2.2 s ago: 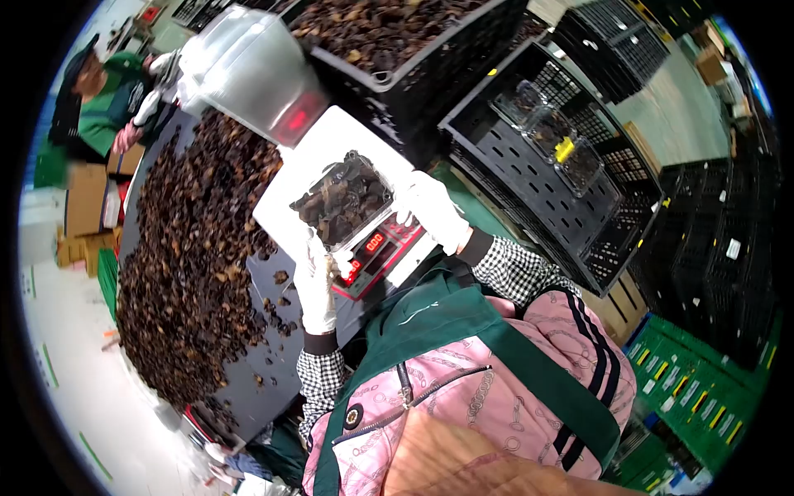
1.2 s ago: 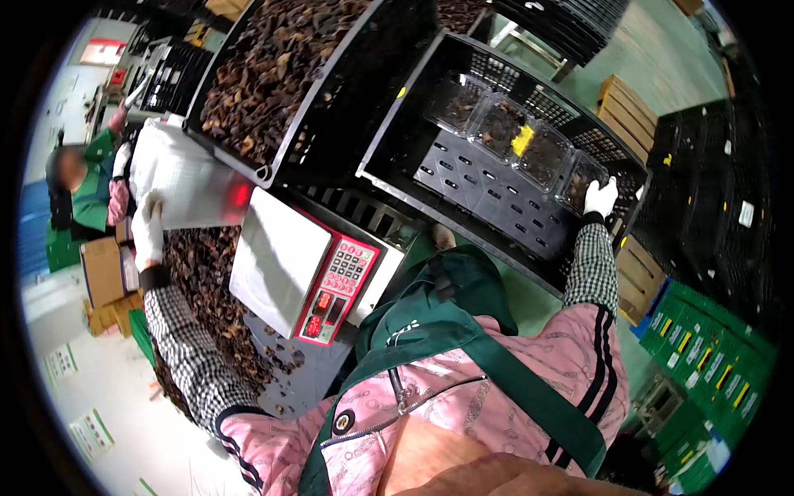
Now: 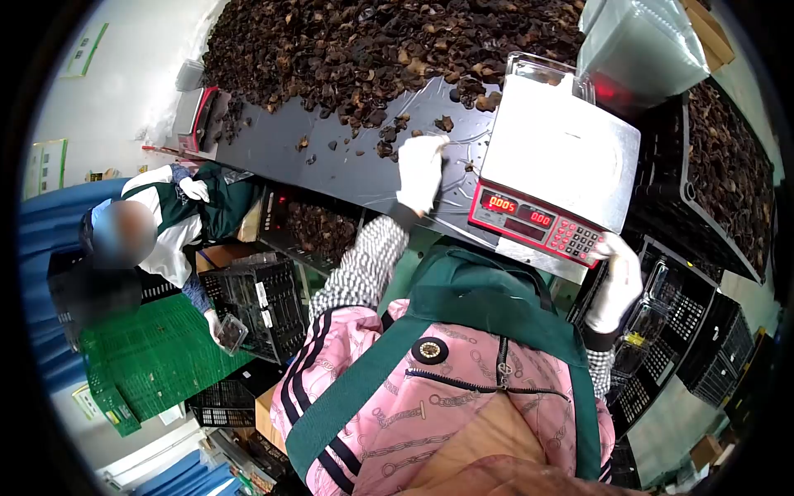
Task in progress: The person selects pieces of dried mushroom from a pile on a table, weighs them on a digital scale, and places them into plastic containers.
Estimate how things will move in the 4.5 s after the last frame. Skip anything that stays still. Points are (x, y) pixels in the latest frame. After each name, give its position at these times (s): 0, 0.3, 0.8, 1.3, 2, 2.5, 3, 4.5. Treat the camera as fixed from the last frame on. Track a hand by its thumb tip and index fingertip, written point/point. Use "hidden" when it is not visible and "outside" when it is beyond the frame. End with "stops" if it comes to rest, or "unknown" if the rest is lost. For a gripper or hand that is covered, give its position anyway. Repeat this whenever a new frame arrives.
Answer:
few dried mushroom pieces: hidden hidden (413, 167) (413, 167) (413, 167) (416, 172) (423, 177) (535, 150)
left hand: (444, 151)/(447, 144) (447, 128)/(451, 119) (404, 126)/(412, 119) (360, 130)/(365, 125) (390, 144)/(409, 126) (417, 144)/(419, 136) (382, 147)/(387, 133) (404, 137)/(410, 128)
right hand: (619, 253)/(611, 236) (463, 206)/(448, 204) (433, 175)/(422, 175) (308, 207)/(316, 195) (426, 188)/(428, 180) (427, 173)/(429, 165) (411, 172)/(409, 169) (519, 137)/(525, 120)

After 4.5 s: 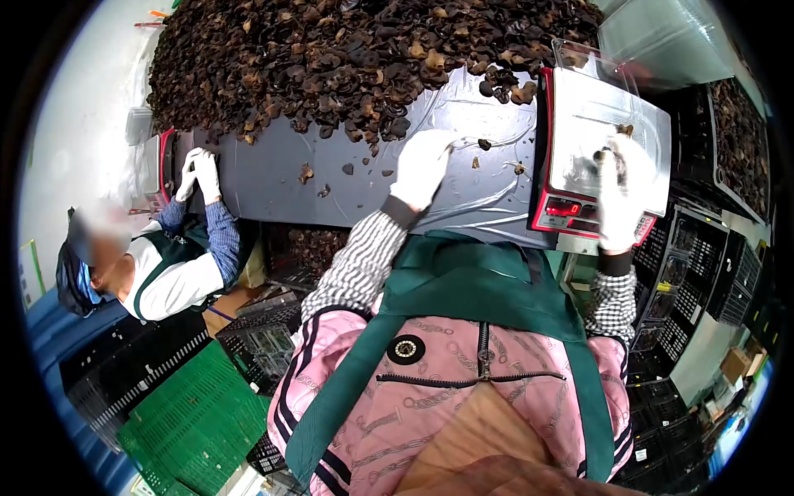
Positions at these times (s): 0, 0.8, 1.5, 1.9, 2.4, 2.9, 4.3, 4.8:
few dried mushroom pieces: (604, 156) (586, 167) stops
handful of dried mushroom pieces: hidden hidden hidden (491, 127) (491, 127) (498, 193) (507, 191) (619, 150)
left hand: (450, 150)/(455, 138) (320, 234)/(315, 230) (518, 104)/(512, 90) (435, 171)/(436, 145) (466, 140)/(464, 136) (500, 169)/(509, 154) (411, 146)/(410, 134) (552, 160)/(561, 128)
right hand: (607, 155)/(614, 137) (426, 151)/(425, 144) (555, 198)/(555, 177) (489, 169)/(489, 149) (501, 160)/(479, 163) (527, 154)/(502, 150) (496, 185)/(495, 165) (615, 156)/(628, 132)

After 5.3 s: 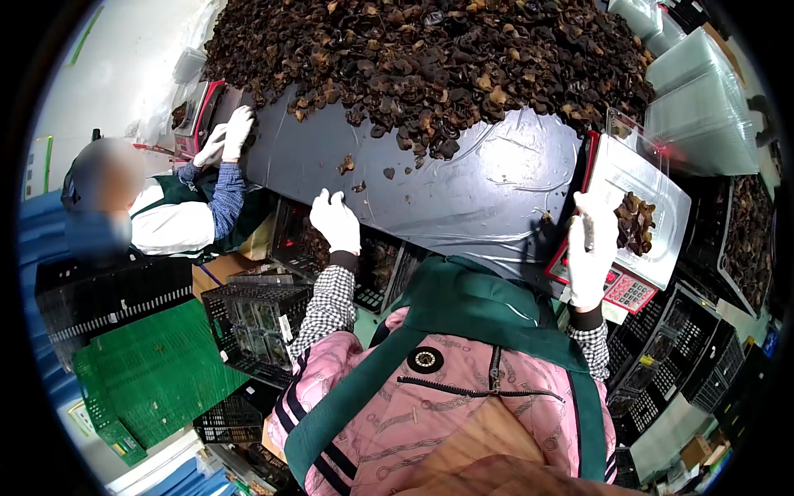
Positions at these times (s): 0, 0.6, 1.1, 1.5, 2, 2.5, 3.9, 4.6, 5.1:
clump of dried mushroom pieces: hidden hidden hidden hidden (535, 160) (530, 192) (530, 234) (575, 250) (618, 255)
clump of dried mushroom pieces: hidden hidden hidden hidden hidden hidden (491, 206) (520, 213) (624, 216)
left hand: (342, 200)/(339, 194) (501, 160)/(502, 133) (420, 152)/(424, 130) (510, 171)/(512, 163) (497, 168)/(502, 159) (490, 188)/(491, 177) (485, 216)/(496, 199) (519, 214)/(528, 209) (627, 226)/(636, 203)
right hand: (577, 223)/(581, 202) (534, 224)/(535, 214) (513, 229)/(514, 219) (517, 226)/(518, 214) (534, 183)/(541, 169) (510, 214)/(514, 206) (539, 235)/(536, 231) (578, 261)/(577, 256) (621, 263)/(626, 255)

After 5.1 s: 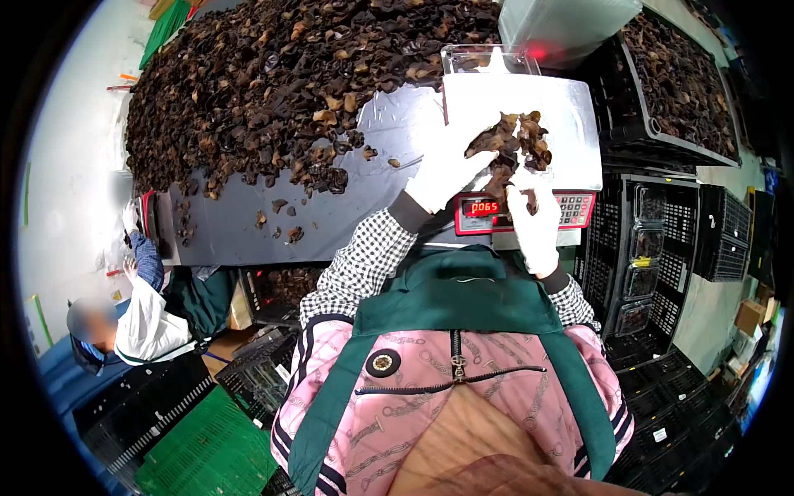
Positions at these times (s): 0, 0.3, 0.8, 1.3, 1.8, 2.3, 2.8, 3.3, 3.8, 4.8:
clump of dried mushroom pieces: (499, 184) (498, 189) (516, 144) hidden hidden hidden hidden hidden hidden hidden
handful of dried mushroom pieces: hidden hidden hidden hidden (391, 204) (370, 224) (350, 217) (388, 206) (396, 216) (469, 201)
left hand: (491, 150)/(491, 122) (487, 150)/(491, 124) (395, 237)/(396, 228) (308, 230)/(301, 219) (365, 214)/(371, 203) (294, 228)/(289, 220) (321, 217)/(318, 200) (332, 185)/(328, 176) (316, 154)/(319, 145) (381, 114)/(385, 106)
right hand: (511, 189)/(514, 178) (509, 195)/(512, 182) (530, 132)/(531, 118) (470, 188)/(459, 175) (366, 217)/(366, 190) (345, 206)/(344, 218) (349, 188)/(334, 201) (371, 186)/(362, 194) (372, 202)/(365, 185) (464, 194)/(463, 179)

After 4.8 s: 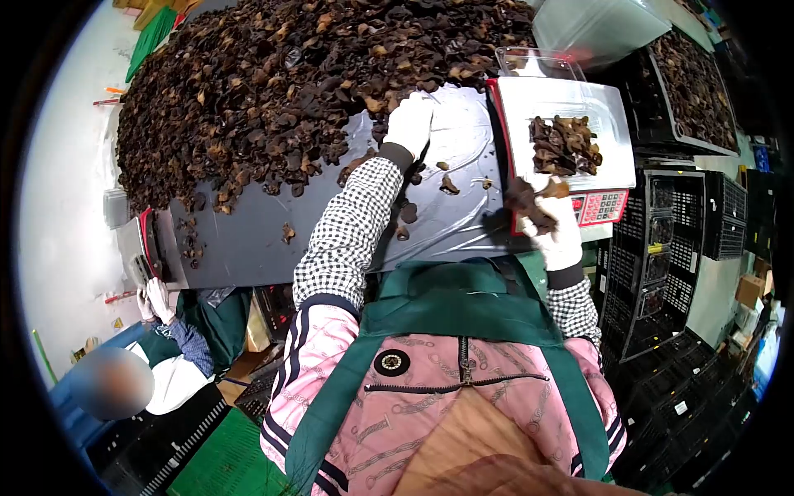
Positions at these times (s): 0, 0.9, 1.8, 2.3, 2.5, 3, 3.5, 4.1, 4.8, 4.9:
handful of dried mushroom pieces: (533, 203) (561, 151) (561, 151) (561, 151) hidden hidden hidden hidden hidden hidden
dried mushroom piece: hidden (359, 168) (359, 168) (363, 178) (355, 215) hidden hidden hidden hidden hidden
handful of dark dried mushroom pieces: hidden hidden hidden hidden hidden hidden hidden (449, 184) (455, 224) (459, 226)
left hand: (425, 115)/(428, 107) (426, 115)/(420, 103) (344, 205)/(339, 192) (363, 184)/(367, 177) (353, 219)/(357, 211) (298, 272)/(289, 264) (359, 178)/(359, 172) (405, 183)/(403, 177) (446, 222)/(443, 206) (427, 221)/(424, 201)
right hand: (541, 198)/(537, 183) (612, 153)/(613, 130) (580, 137)/(580, 125) (495, 203)/(484, 191) (455, 211)/(445, 204) (445, 217)/(437, 215) (443, 215)/(431, 219) (450, 190)/(452, 172) (450, 185)/(432, 202) (449, 202)/(439, 211)

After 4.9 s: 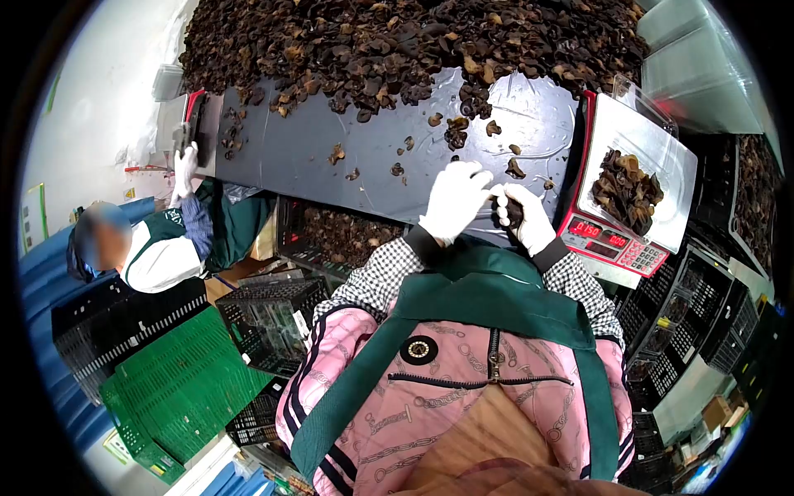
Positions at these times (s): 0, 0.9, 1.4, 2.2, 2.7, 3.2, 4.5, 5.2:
handful of dark dried mushroom pieces: (510, 212) (515, 222) (520, 223) (528, 218) (526, 209) (527, 207) (508, 203) (504, 199)
left hand: (483, 193)/(489, 174) (470, 101)/(467, 86) (481, 99)/(486, 82) (500, 105)/(504, 95) (524, 127)/(526, 114) (469, 108)/(469, 93) (471, 136)/(473, 130) (436, 151)/(438, 137)
right hand: (510, 186)/(497, 190) (515, 196)/(509, 200) (517, 198)/(507, 191) (527, 191)/(517, 175) (532, 184)/(516, 189) (531, 190)/(527, 193) (512, 191)/(509, 197) (509, 190)/(506, 192)

